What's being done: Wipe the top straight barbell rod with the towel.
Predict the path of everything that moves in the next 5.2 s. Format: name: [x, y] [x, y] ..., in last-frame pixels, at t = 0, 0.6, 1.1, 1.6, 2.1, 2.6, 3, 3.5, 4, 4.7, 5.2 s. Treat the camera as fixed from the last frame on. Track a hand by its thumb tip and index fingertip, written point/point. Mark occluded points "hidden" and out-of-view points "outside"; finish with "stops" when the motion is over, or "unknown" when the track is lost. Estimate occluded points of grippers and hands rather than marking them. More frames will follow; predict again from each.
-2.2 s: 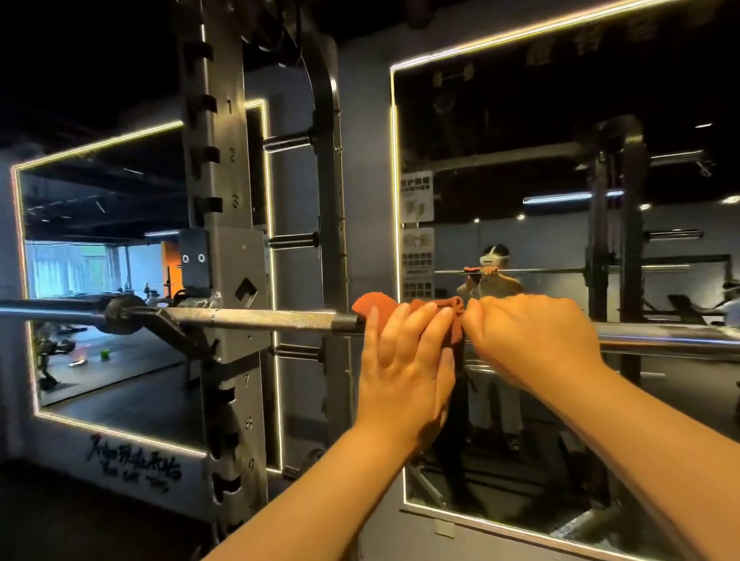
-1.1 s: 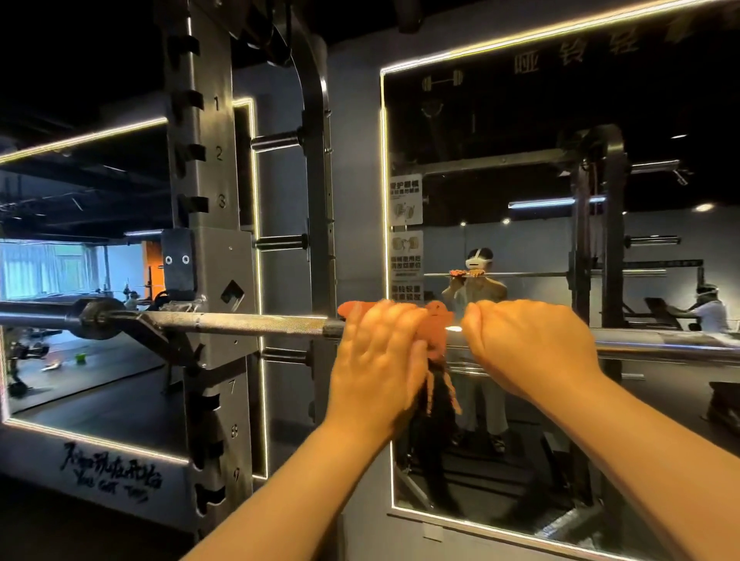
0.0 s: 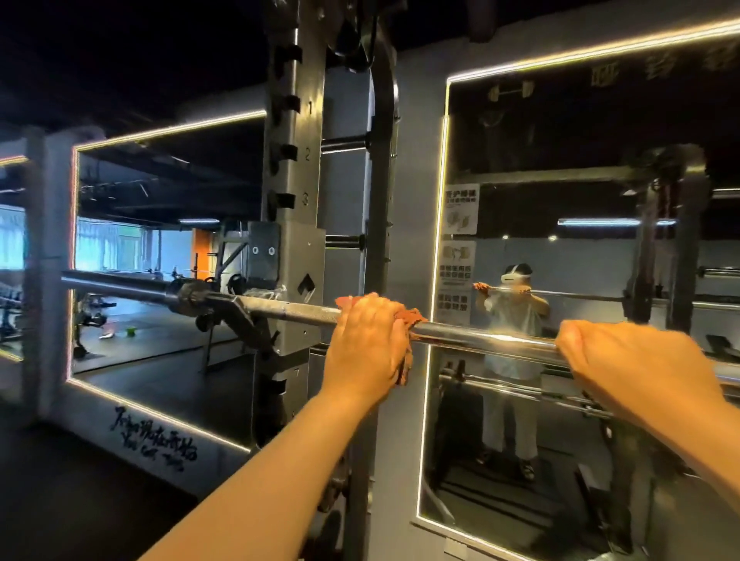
orange-red towel: [393, 322] [395, 321] [376, 316] [361, 331] [367, 334] [387, 331] [383, 328] [376, 305] [372, 318] [370, 306] [386, 310]
left hand: [399, 319]/[401, 317] [400, 319]/[403, 313] [373, 303]/[365, 317] [347, 287]/[349, 309] [374, 296]/[357, 318] [383, 311]/[387, 315] [388, 311]/[386, 322] [368, 281]/[356, 277] [381, 286]/[370, 307] [365, 283]/[351, 304] [379, 282]/[373, 305]
right hand: [568, 357]/[571, 331] [435, 319]/[435, 293] [427, 327]/[428, 309] [426, 313]/[432, 318] [424, 298]/[438, 316] [426, 304]/[435, 317] [424, 304]/[432, 315] [427, 304]/[434, 320] [426, 316]/[439, 318] stops

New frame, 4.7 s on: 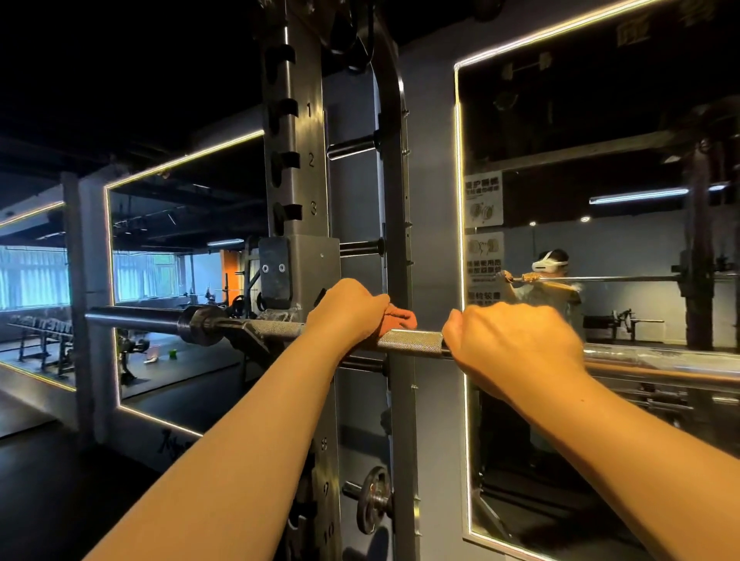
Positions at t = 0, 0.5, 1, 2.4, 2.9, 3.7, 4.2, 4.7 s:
orange-red towel: [393, 319] [411, 323] [401, 323] hidden hidden [395, 325] [354, 321] [328, 321]
left hand: [385, 294]/[372, 319] [400, 293]/[396, 319] [383, 293]/[378, 327] [351, 311]/[361, 334] [416, 314]/[424, 328] [385, 324]/[398, 324] [345, 320]/[361, 326] [317, 324]/[336, 318]
right hand: [463, 333]/[472, 328] [461, 331]/[473, 335] [467, 346]/[471, 330] [453, 313]/[480, 340] [467, 336]/[473, 333] [468, 363]/[461, 347] unknown

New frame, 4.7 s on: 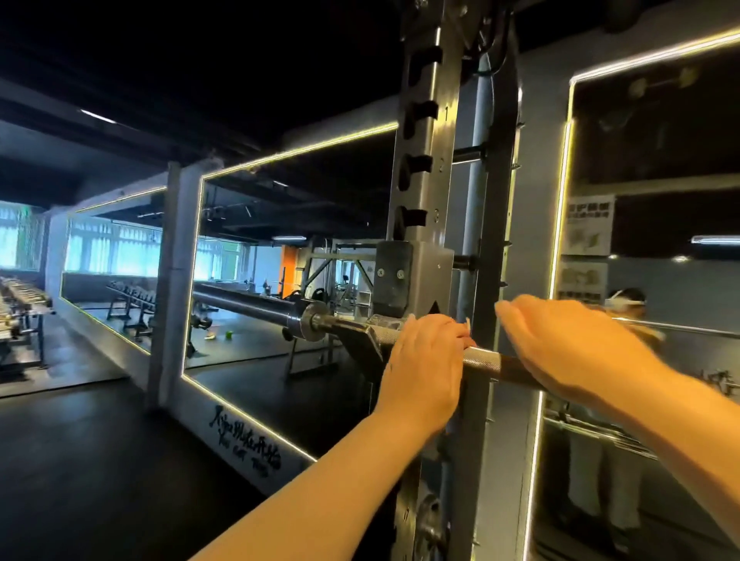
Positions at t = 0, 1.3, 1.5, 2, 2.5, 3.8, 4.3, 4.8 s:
orange-red towel: [465, 340] [423, 329] [410, 321] [381, 301] [350, 315] [376, 324] [311, 273] [324, 305]
left hand: [460, 343]/[467, 338] [415, 305]/[415, 316] [419, 320]/[417, 328] [372, 275]/[371, 299] [346, 285]/[350, 307] [372, 290]/[375, 315] [296, 268]/[304, 277] [313, 310]/[322, 295]
right hand: [495, 328]/[508, 326] [467, 331]/[487, 353] [467, 329]/[485, 352] [470, 330]/[486, 352] [476, 334]/[487, 345] [477, 326]/[490, 356] unknown

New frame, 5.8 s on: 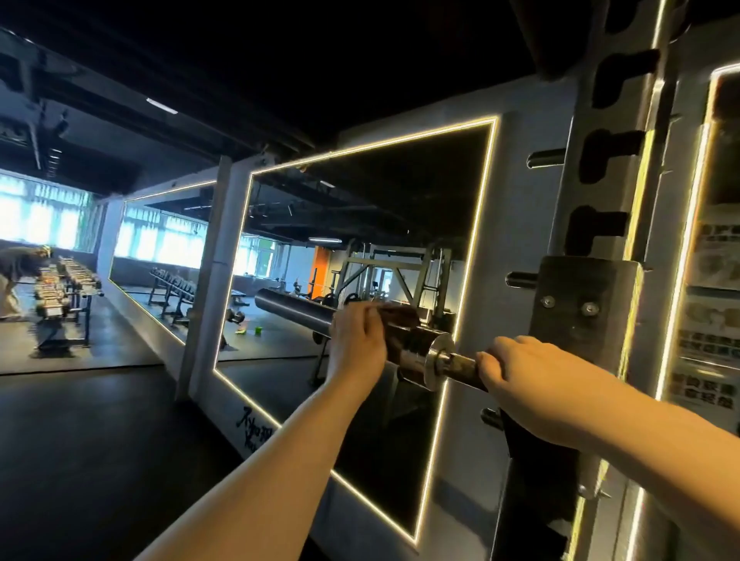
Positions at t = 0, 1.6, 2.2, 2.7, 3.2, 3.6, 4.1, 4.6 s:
orange-red towel: [395, 325] hidden [374, 339] [367, 323] [389, 326] [490, 356] [668, 341] outside

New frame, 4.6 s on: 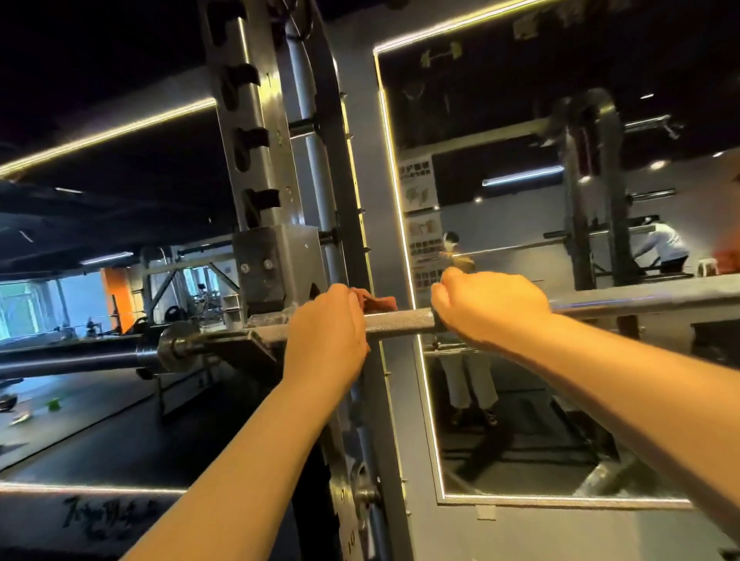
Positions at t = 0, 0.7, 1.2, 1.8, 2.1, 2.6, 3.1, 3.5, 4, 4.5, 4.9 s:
orange-red towel: [368, 305] [445, 292] [484, 285] [525, 299] [493, 332] [466, 318] [486, 309] [531, 308] [547, 298] [512, 305] [524, 294]
left hand: [361, 314]/[355, 308] [438, 285]/[440, 302] [481, 280]/[480, 298] [525, 271]/[504, 273] [439, 268]/[455, 263] [403, 299]/[396, 332] [403, 294]/[399, 331] [433, 283]/[427, 307] [452, 285]/[447, 309] stops
right hand: [440, 294]/[453, 291] [492, 292]/[504, 293] [492, 284]/[505, 293] [517, 290]/[490, 246] [510, 304]/[507, 297] [456, 323]/[459, 294] [475, 304]/[479, 288] [512, 296]/[514, 287] [553, 305]/[556, 293] [508, 319]/[487, 279] [528, 351]/[513, 292]

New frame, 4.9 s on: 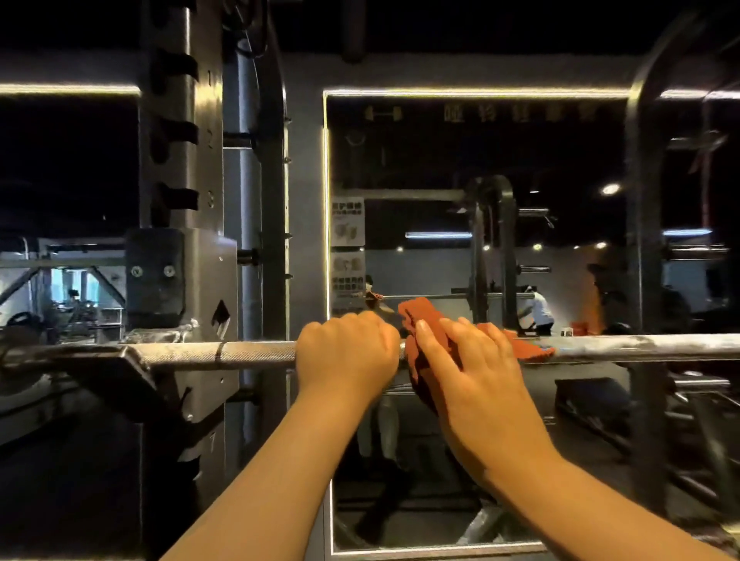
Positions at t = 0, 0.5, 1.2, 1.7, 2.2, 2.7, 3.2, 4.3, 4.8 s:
orange-red towel: [439, 335] [442, 383] [475, 371] [483, 380] [422, 377] [506, 374] [511, 372] [512, 354] [509, 351]
left hand: [377, 320]/[368, 347] [378, 319]/[368, 343] [377, 320]/[366, 348] [378, 319]/[365, 342] [381, 319]/[370, 346] [384, 321]/[369, 344] [377, 318]/[370, 350] [382, 319]/[368, 348] [395, 318]/[380, 340]
right hand: [438, 392]/[430, 332] [425, 360]/[416, 328] [448, 332]/[446, 320] [415, 317]/[416, 333] [421, 368]/[416, 331] [412, 358]/[418, 336] [415, 355]/[422, 333] [412, 331]/[426, 334] [411, 335]/[417, 338]

